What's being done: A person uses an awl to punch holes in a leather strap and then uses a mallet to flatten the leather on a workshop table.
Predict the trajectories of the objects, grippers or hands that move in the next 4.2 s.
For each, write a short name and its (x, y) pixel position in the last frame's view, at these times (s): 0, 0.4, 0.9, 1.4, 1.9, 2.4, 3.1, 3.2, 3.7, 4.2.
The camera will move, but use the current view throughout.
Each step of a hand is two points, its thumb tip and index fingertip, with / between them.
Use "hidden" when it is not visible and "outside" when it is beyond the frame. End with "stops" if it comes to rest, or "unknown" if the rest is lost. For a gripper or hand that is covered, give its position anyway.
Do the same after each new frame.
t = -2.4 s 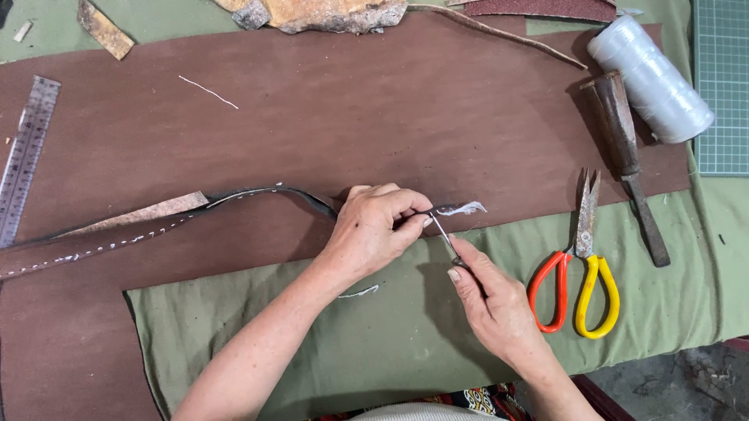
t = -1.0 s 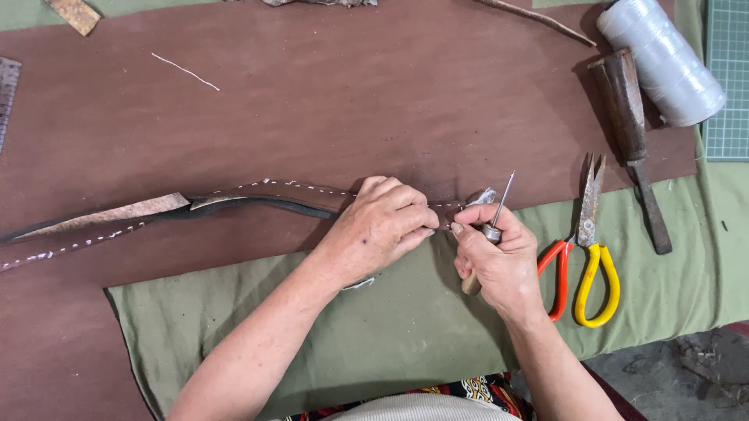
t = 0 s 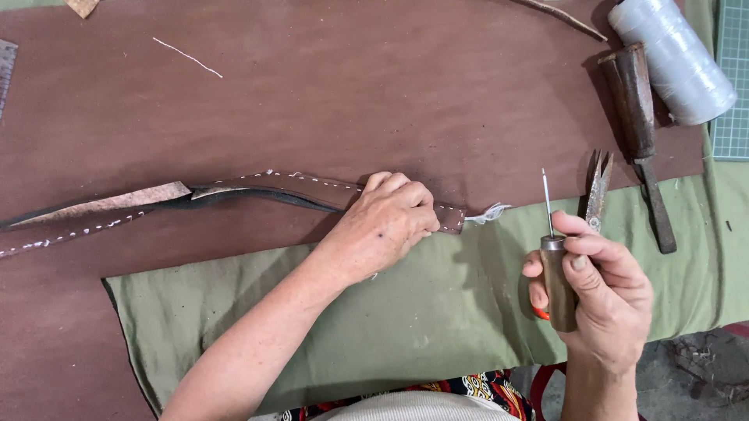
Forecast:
wooden-handled awl: (556, 267) (549, 270) (566, 276) (584, 244) (548, 221) (540, 220) (516, 227) (511, 225) (471, 224) (523, 259)
left hand: (429, 225)/(428, 231) (427, 228)/(423, 232) (423, 226)/(423, 229) (423, 224)/(423, 231) (425, 227)/(425, 231) (425, 226)/(423, 232) (419, 231)/(418, 233) (419, 232)/(419, 232) (437, 251)/(479, 192) (436, 216)/(425, 210)
right hand: (573, 265)/(572, 247) (557, 300)/(566, 225) (606, 265)/(548, 240) (561, 243)/(549, 219) (514, 220)/(505, 214) (507, 219)/(486, 237) (473, 226)/(487, 210) (469, 225)/(484, 206) (443, 236)/(454, 215) (478, 258)/(484, 237)

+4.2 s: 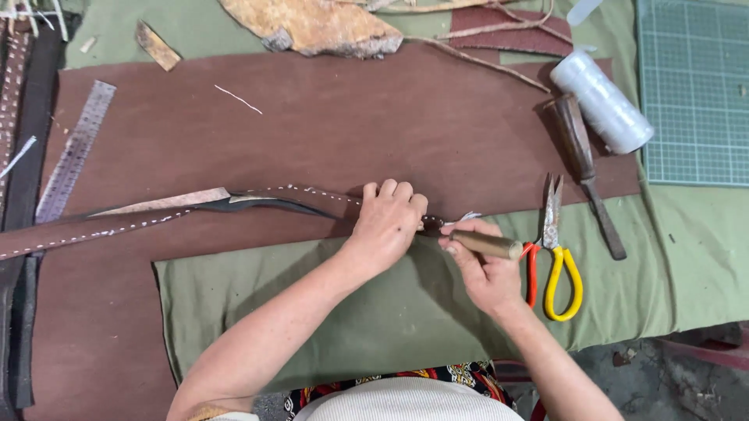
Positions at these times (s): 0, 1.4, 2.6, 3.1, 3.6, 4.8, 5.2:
wooden-handled awl: (480, 242) (436, 143) (435, 149) (441, 150) (425, 162) hidden (426, 144)
stitched brown leather strap: (240, 199) (235, 159) (226, 177) (226, 177) (226, 177) (236, 174) (235, 176)
chisel with thick dark handle (mallet): (582, 167) (582, 167) (494, 142) (514, 114) (484, 154) (534, 127) (534, 127)
left hand: (421, 222)/(412, 217) (418, 155)/(416, 110) (438, 162)/(440, 143) (445, 167)/(441, 145) (443, 164)/(432, 164) (417, 182)/(416, 162) (405, 180)/(409, 174)
right hand: (447, 242)/(451, 227) (419, 159)/(418, 140) (500, 162)/(510, 106) (513, 157)/(509, 90) (483, 179)/(480, 116) (433, 159)/(413, 139) (487, 180)/(491, 181)

